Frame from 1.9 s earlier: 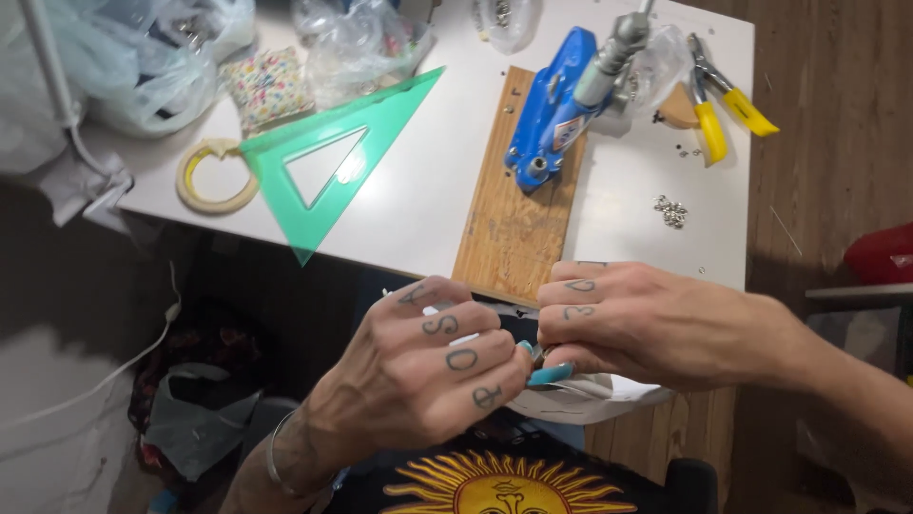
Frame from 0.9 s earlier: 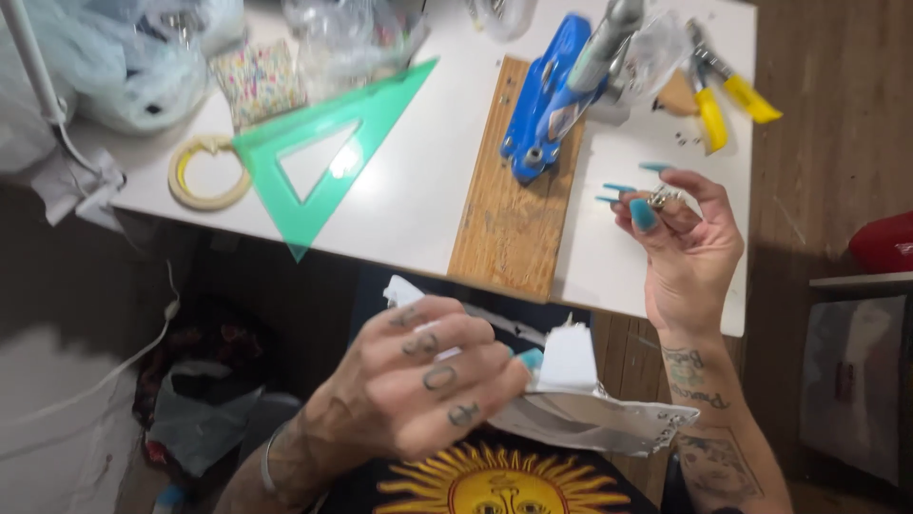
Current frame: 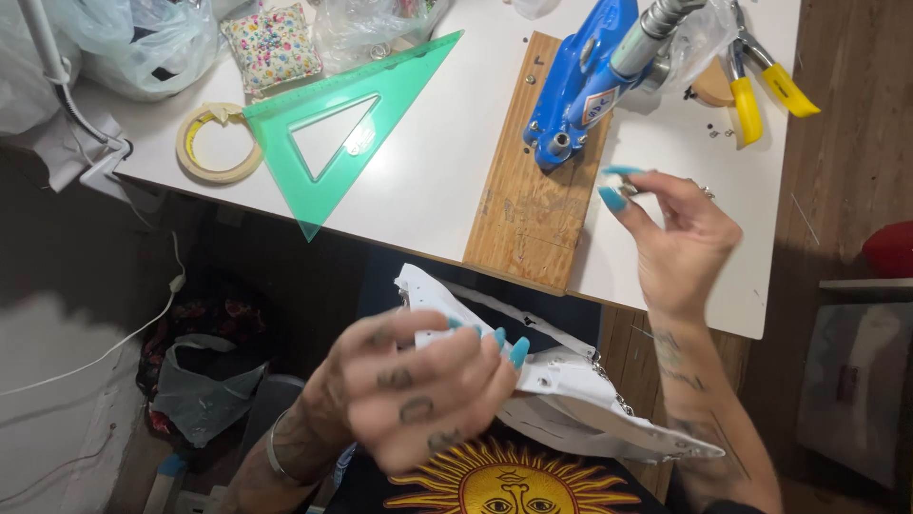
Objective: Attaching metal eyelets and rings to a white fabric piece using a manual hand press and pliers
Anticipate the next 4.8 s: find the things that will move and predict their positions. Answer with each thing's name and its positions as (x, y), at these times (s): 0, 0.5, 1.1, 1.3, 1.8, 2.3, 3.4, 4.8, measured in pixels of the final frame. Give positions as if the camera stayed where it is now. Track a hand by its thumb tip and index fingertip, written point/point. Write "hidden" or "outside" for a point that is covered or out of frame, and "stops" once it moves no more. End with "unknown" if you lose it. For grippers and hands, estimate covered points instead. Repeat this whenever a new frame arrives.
white fabric piece with eyelets and rings: (556, 388) (553, 392) (576, 386) (566, 385) (578, 433) (562, 418) (583, 369) (592, 287)
small silver eyelet: (626, 188) (572, 131) hidden hidden hidden hidden hidden hidden
left hand: (516, 367)/(512, 375) (481, 368)/(494, 369) (514, 388)/(513, 362) (508, 371)/(514, 348) (589, 465)/(567, 439) (549, 467)/(546, 437) (544, 339)/(543, 319) (498, 273)/(499, 260)
right hand: (607, 195)/(634, 174) (559, 137)/(583, 129) (548, 144)/(576, 121) (652, 176)/(668, 149) outside/(620, 445) (603, 441)/(640, 402) (604, 339)/(610, 301) (717, 187)/(731, 190)

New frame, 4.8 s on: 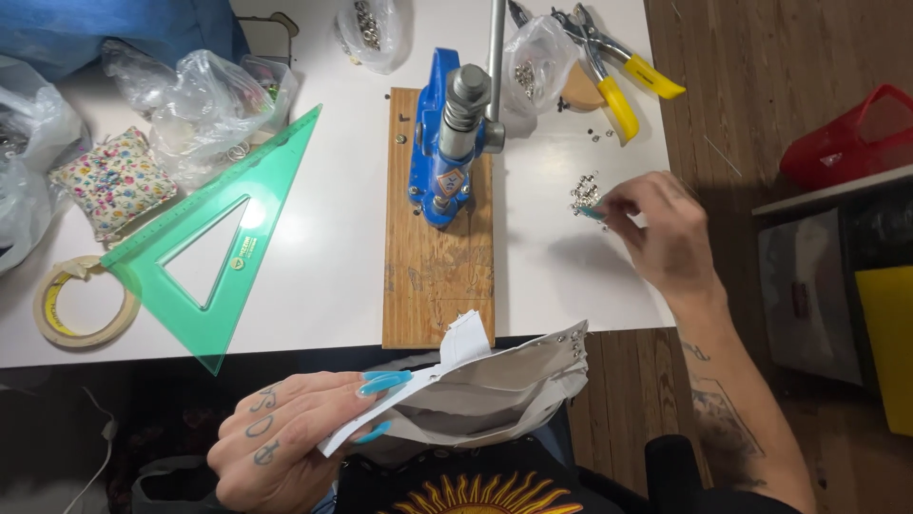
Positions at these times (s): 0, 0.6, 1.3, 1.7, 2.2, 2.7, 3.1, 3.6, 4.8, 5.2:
white fabric piece with eyelets and rings: (471, 393) (473, 403) (481, 397) (466, 362) (472, 337) (454, 334) (440, 332) (440, 324) (462, 356) (463, 356)
small clear plastic parts box: (268, 86) (268, 86) (268, 86) (268, 86) (268, 86) (268, 86) (257, 83) (241, 79) (265, 251) (276, 251)
crumpled clear plastic bag: (207, 114) (207, 114) (207, 114) (207, 114) (207, 114) (207, 114) (207, 114) (153, 95) (195, 123) (195, 123)
small silver eyelet washer: (588, 213) (438, 205) hidden hidden hidden hidden hidden hidden hidden hidden
left hand: (365, 417)/(369, 394) (349, 470)/(349, 438) (349, 465)/(350, 433) (380, 315)/(391, 319) (373, 303)/(376, 305) (167, 346)/(121, 308) (271, 188)/(253, 140) (214, 112)/(216, 120) (248, 299)/(209, 257) (247, 272)/(239, 272)
right hand: (596, 205)/(609, 205) (439, 188)/(450, 193) (508, 184)/(503, 152) (471, 316)/(475, 313) (443, 311)/(439, 284) (443, 276)/(435, 243) (345, 342)/(331, 310) (373, 299)/(363, 281) (383, 339)/(381, 329) (394, 332)/(392, 325)

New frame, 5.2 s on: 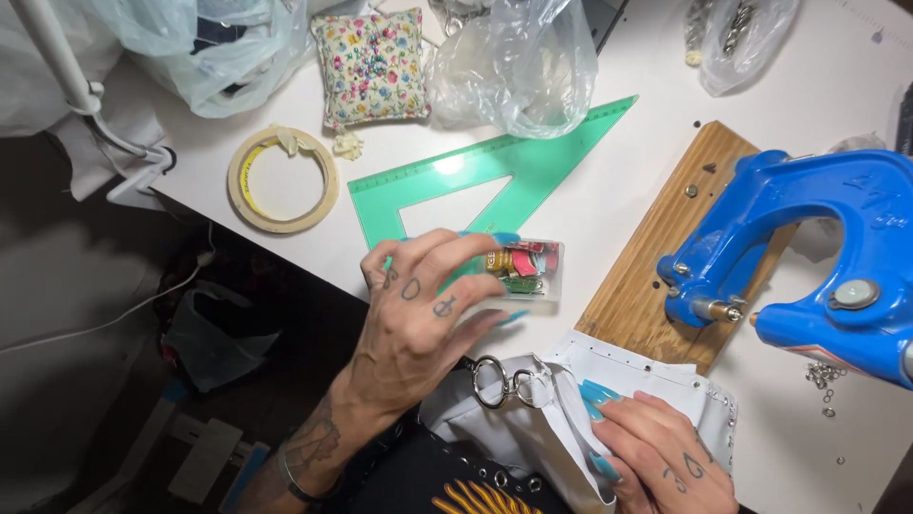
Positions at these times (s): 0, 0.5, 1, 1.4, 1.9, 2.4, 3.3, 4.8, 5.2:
white fabric piece with eyelets and rings: (578, 425) (591, 425) (600, 421) (606, 427) stops
small clear plastic parts box: (519, 270) (527, 279) (523, 292) (519, 286) (527, 282) (524, 295) stops
brass-toned press die: hidden hidden hidden hidden hidden hidden (770, 479) outside outside
left hand: (507, 304)/(494, 294) (509, 303)/(502, 300) (487, 311)/(480, 329) (484, 310)/(486, 316) (484, 319)/(494, 325) (544, 331)/(547, 294) (708, 445)/(779, 413) (862, 476)/(828, 481) (808, 354)/(797, 376)
right hand: (620, 461)/(596, 425) (627, 462)/(614, 422) (673, 402)/(638, 381) (560, 309)/(546, 309) (547, 313)/(537, 292) (581, 331)/(583, 307) (768, 497)/(790, 480) outside outside

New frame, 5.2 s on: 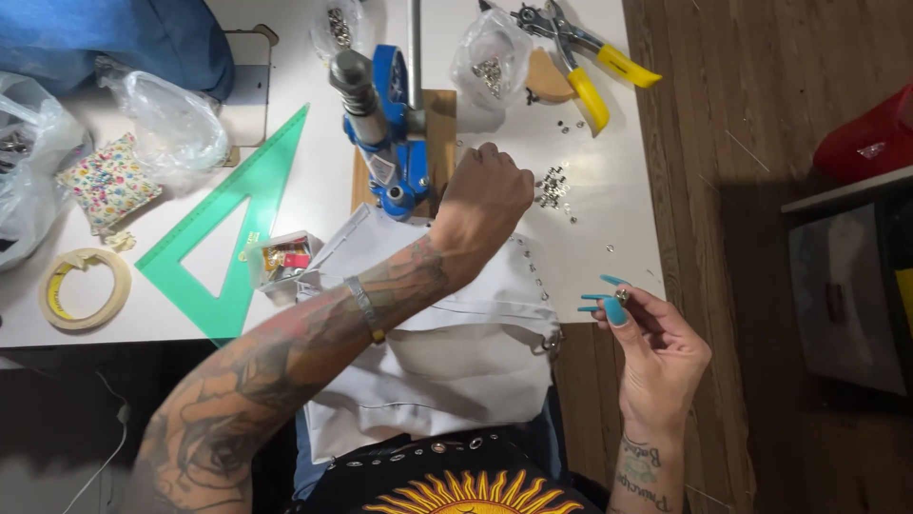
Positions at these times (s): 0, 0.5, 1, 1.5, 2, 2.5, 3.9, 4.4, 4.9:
brass-toned press die: (622, 296) (616, 276) (579, 272) (537, 267) (490, 262) (367, 350) (360, 192) (347, 191) hidden
silver press die: hidden hidden (526, 182) (452, 230) (360, 290) (336, 354) (183, 270) hidden hidden
left hand: (491, 184)/(496, 203) (517, 188)/(507, 193) (519, 170)/(512, 216) (494, 217)/(500, 226) (365, 308)/(375, 284) (323, 373)/(358, 367) (199, 276)/(173, 259) (233, 260)/(221, 241) (219, 284)/(227, 278)
right hand: (611, 307)/(623, 287) (606, 282)/(612, 263) (542, 170)/(524, 192) (526, 189)/(536, 185) (469, 268)/(481, 215) (348, 367)/(361, 275) (363, 198)/(360, 164) (354, 198)/(360, 154) (341, 186)/(362, 151)

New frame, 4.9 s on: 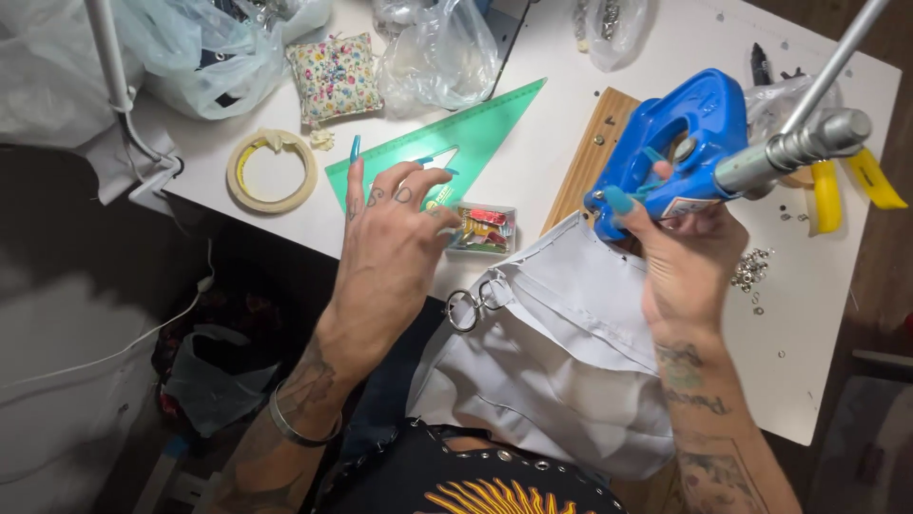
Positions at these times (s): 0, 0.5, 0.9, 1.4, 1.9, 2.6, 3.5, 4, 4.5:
silver press die: hidden hidden hidden (479, 301) (455, 307) hidden (429, 314) hidden hidden
left hand: (446, 238)/(457, 235) (448, 222)/(461, 224) (441, 218)/(468, 218) (462, 317)/(464, 311) (442, 325)/(444, 320) (429, 330)/(432, 322) (417, 328)/(415, 321) (399, 307)/(400, 301) (327, 334)/(324, 330)
right hand: (619, 198)/(658, 173) (620, 209)/(672, 190) (629, 209)/(667, 168) (639, 209)/(669, 180) (620, 209)/(665, 180) (631, 219)/(660, 189) (631, 205)/(654, 178) (610, 255)/(584, 232) (597, 193)/(570, 190)

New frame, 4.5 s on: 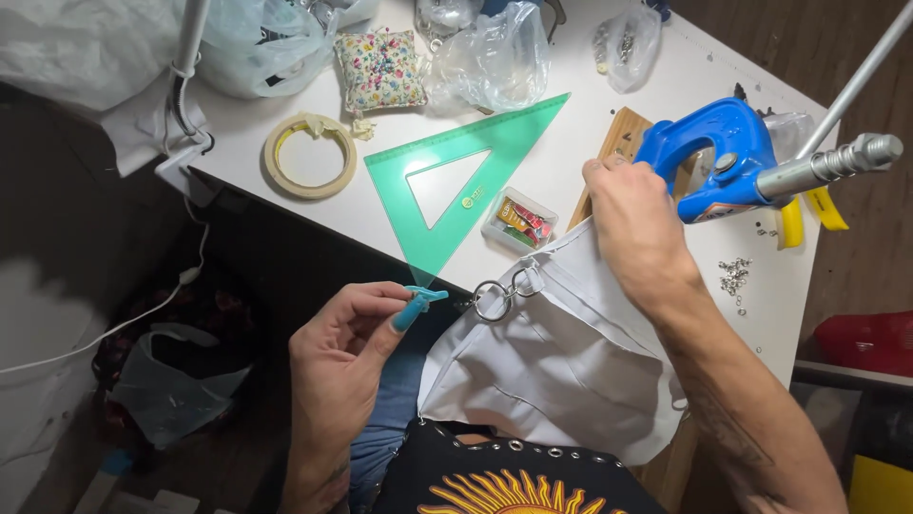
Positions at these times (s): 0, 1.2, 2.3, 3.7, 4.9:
silver press die: hidden hidden (674, 310) (614, 283) hidden
dark metal press die: hidden (700, 332) (763, 307) (744, 301) (695, 218)
left hand: (409, 313)/(407, 310) (698, 349)/(700, 338) (679, 325)/(670, 320) (610, 299)/(613, 304) (620, 302)/(623, 299)
right hand: (627, 199)/(601, 194) (694, 356)/(717, 332) (756, 324)/(760, 295) (726, 309)/(752, 295) (685, 223)/(704, 211)

